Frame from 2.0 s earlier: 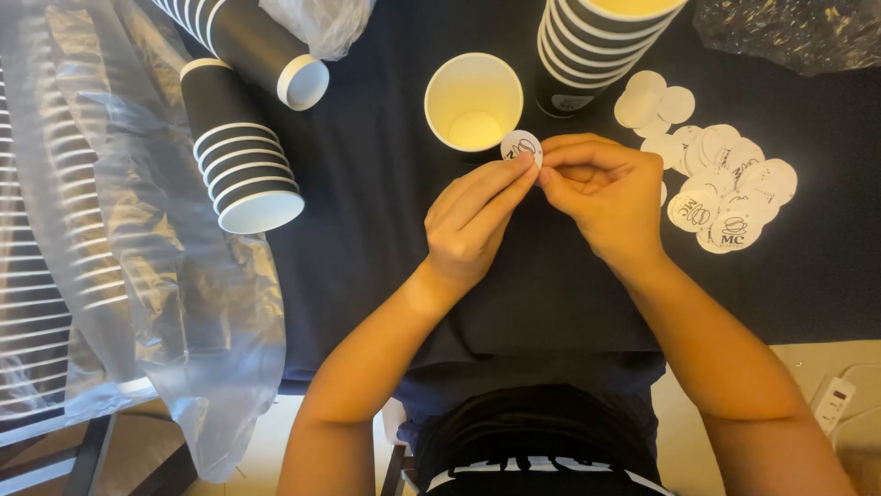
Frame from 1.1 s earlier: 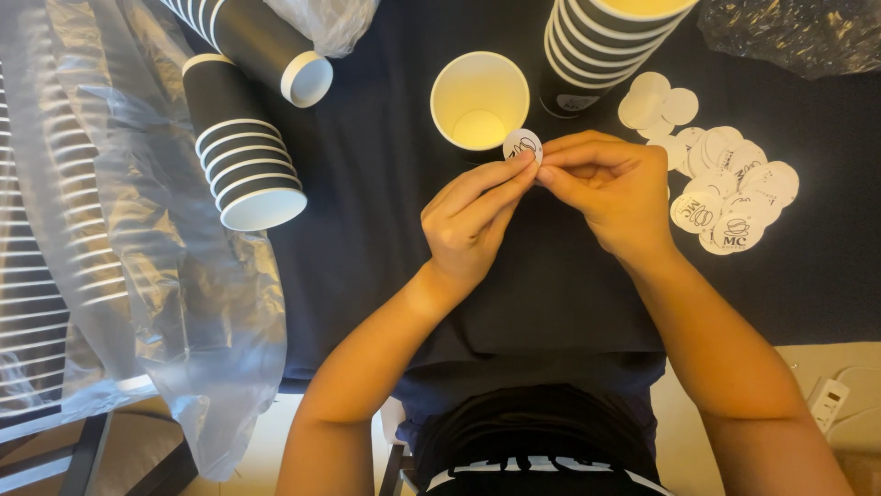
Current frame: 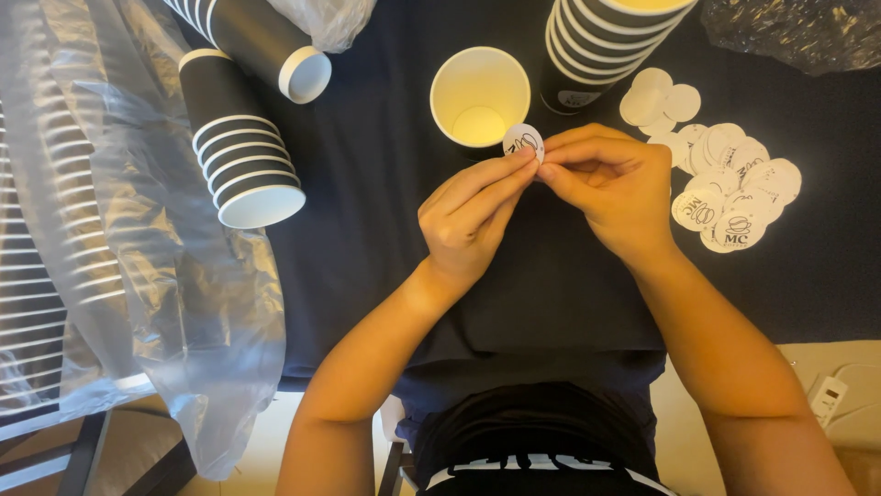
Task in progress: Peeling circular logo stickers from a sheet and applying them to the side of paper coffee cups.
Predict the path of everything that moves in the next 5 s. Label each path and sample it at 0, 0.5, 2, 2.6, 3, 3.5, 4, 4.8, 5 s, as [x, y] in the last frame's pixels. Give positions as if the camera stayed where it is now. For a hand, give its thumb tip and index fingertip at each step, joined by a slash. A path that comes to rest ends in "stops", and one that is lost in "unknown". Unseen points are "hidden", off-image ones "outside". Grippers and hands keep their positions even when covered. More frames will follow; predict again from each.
black paper cup: [480, 98] [480, 98] [480, 98] [480, 98] [480, 98] [480, 98] [480, 98] [479, 164] [477, 163]
round MC logo sticker: [523, 143] [522, 144] [526, 145] [538, 157] [490, 147] [516, 148] [545, 156] [555, 150] [559, 148]
white round sticker backing: hidden hidden hidden [541, 153] [625, 119] [656, 81] stops
left hand: [531, 169]/[536, 159] [530, 171]/[535, 162] [534, 175]/[539, 165] [536, 174]/[533, 164] [463, 157]/[463, 154] [500, 162]/[493, 172] [553, 190]/[542, 175] [455, 162]/[496, 132] [452, 168]/[500, 137]
right hand: [543, 167]/[544, 153] [540, 168]/[542, 155] [538, 172]/[543, 159] [536, 169]/[540, 167] [649, 135]/[659, 123] [698, 84]/[688, 87] [551, 162]/[549, 158] [559, 146]/[581, 128] [557, 144]/[592, 111]

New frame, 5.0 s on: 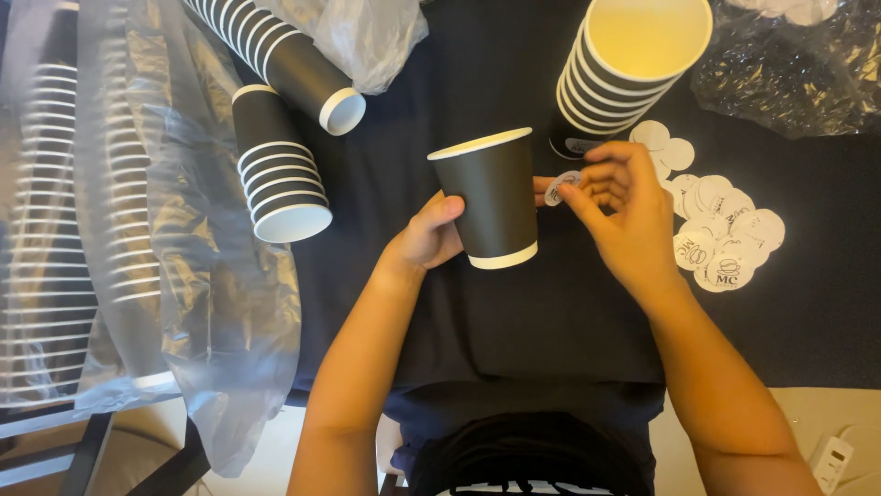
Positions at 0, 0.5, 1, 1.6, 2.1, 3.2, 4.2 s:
black paper cup: [490, 197] [491, 185] [501, 183] [525, 200] [525, 208] [527, 205] [541, 198]
round MC logo sticker: [563, 189] [555, 162] [585, 178] [546, 226] [534, 226] [540, 226] [561, 215]
left hand: [467, 200]/[511, 176] [478, 213]/[502, 155] [490, 205]/[502, 160] [509, 213]/[529, 184] [507, 219]/[531, 192] [521, 228]/[532, 183] [523, 200]/[532, 158]
right hand: [562, 185]/[593, 158] [568, 173]/[567, 160] [601, 176]/[616, 155] [571, 226]/[624, 198] [558, 225]/[613, 201] [543, 214]/[604, 198] [544, 202]/[603, 122]

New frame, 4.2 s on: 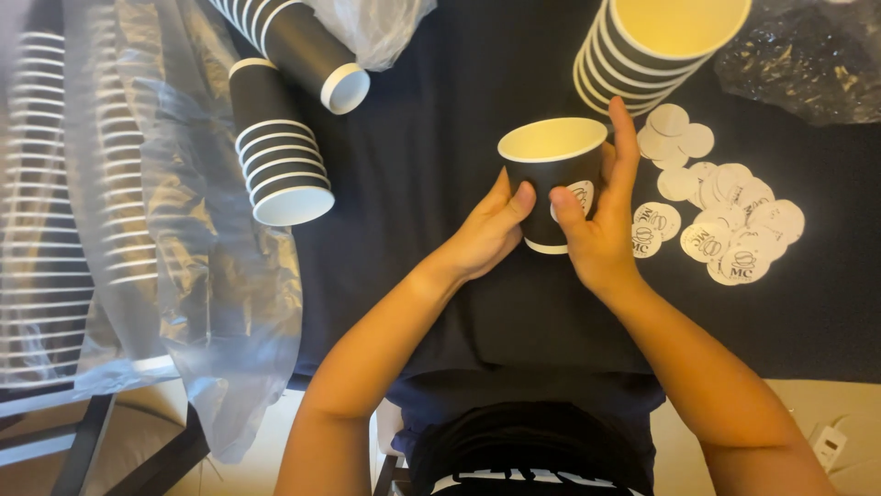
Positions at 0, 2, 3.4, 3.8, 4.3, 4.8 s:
black paper cup: [553, 183] [679, 31] [681, 23] stops
black paper cup: [292, 201] [292, 201] [434, 246] [533, 168] [513, 163] [516, 157]
round MC logo sticker: [574, 201] [675, 38] hidden hidden hidden hidden
left hand: [534, 185]/[545, 140] [470, 167]/[440, 129] [399, 250]/[405, 204] [531, 182]/[533, 133] [493, 156]/[522, 143] [498, 162]/[515, 142]
right hand: [558, 187]/[625, 103] [680, 31]/outside [526, 287]/[516, 185] [527, 222]/[553, 150] [699, 145]/[702, 125] [684, 154]/[696, 130]

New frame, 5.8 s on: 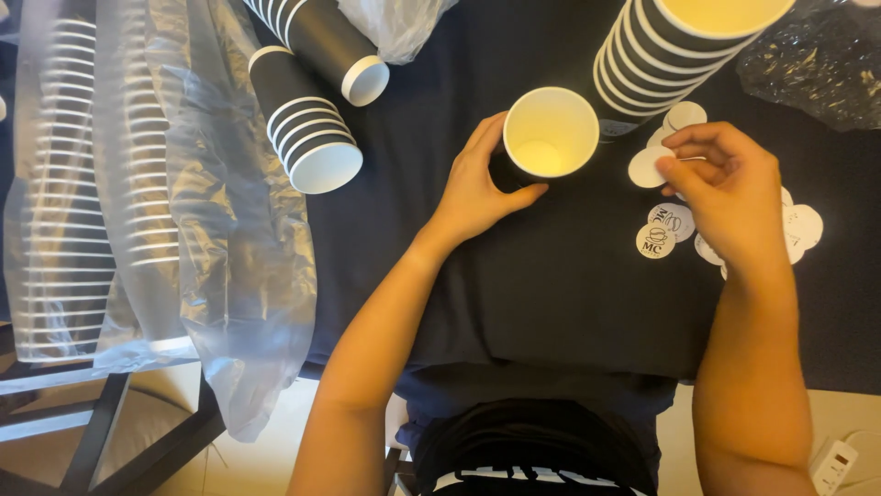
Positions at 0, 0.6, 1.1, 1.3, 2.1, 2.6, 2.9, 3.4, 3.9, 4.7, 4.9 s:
round MC logo sticker: [696, 185] [696, 185] [696, 185] [696, 185] [696, 185] [696, 185] [696, 185] [696, 185] [696, 185] [689, 158] [684, 162]
white round sticker backing: [651, 167] [601, 176] [570, 183] [567, 180] [574, 185] [586, 193] [582, 201] [741, 118] [705, 108] stops
left hand: [543, 187]/[522, 115] [550, 195]/[492, 80] [569, 200]/[560, 179] [567, 189]/[568, 172] [578, 209]/[580, 199] [580, 219]/[571, 191] [570, 217]/[566, 210] [553, 207]/[553, 198] [550, 197]/[562, 192] stops
right hand: [660, 160]/[668, 146] [609, 173]/[625, 165] [577, 202]/[584, 200] [583, 192]/[586, 185] [582, 210]/[586, 185] [601, 201]/[610, 199] [606, 228]/[605, 225] [764, 123]/[788, 114] [688, 189]/[709, 164] [670, 186]/[690, 141] [674, 179]/[682, 151]

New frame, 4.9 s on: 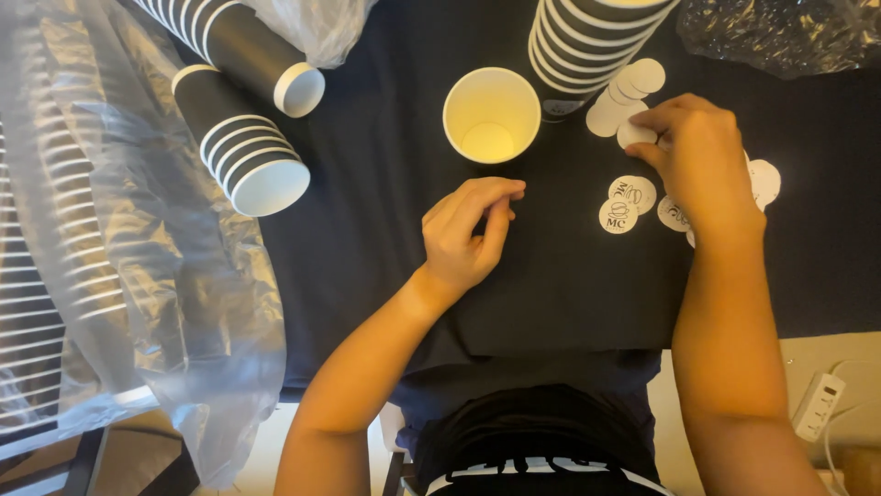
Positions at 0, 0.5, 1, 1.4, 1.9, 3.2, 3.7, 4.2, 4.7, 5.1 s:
round MC logo sticker: [636, 135] [654, 109] [610, 141] [523, 183] [518, 180] [519, 178] stops
left hand: [500, 190]/[518, 189] [496, 189]/[514, 189] [518, 198]/[527, 194] [544, 203]/[544, 187] [529, 199]/[523, 185] [532, 203]/[531, 191] stops
right hand: [632, 152]/[635, 122] [655, 106]/[657, 91] [615, 138]/[627, 118] [536, 200]/[535, 177] [541, 187]/[529, 183] [537, 191]/[527, 189] stops

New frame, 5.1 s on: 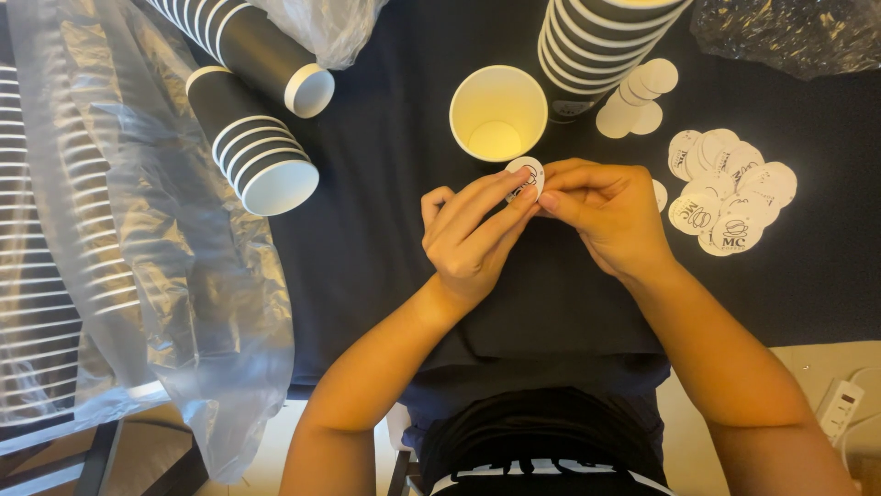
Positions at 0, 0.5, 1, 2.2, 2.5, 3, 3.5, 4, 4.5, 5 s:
black paper cup: [498, 113] [498, 113] [498, 113] [498, 113] [498, 113] [498, 113] [498, 113] [498, 113] [498, 113] [479, 211]
round MC logo sticker: [524, 178] [524, 176] [526, 178] [528, 177] [534, 181] [535, 194] [506, 169] [526, 176] [586, 157] [550, 175]
white round sticker backing: hidden hidden hidden hidden hidden [541, 183] [664, 107] [686, 109] stops
left hand: [538, 201]/[537, 189] [539, 196]/[538, 188] [538, 199]/[540, 191] [540, 197]/[542, 189] [551, 209]/[545, 194] [530, 191]/[527, 191] [484, 176]/[487, 175] [523, 186]/[513, 193] [516, 161]/[422, 101] [448, 209]/[485, 170]
right hand: [541, 193]/[536, 193] [542, 192]/[536, 190] [543, 193]/[535, 192] [544, 191]/[542, 193] [551, 190]/[549, 192] [540, 202]/[546, 199] [689, 116]/[685, 106] [567, 178]/[566, 171] [571, 165]/[574, 153] [540, 183]/[569, 153]

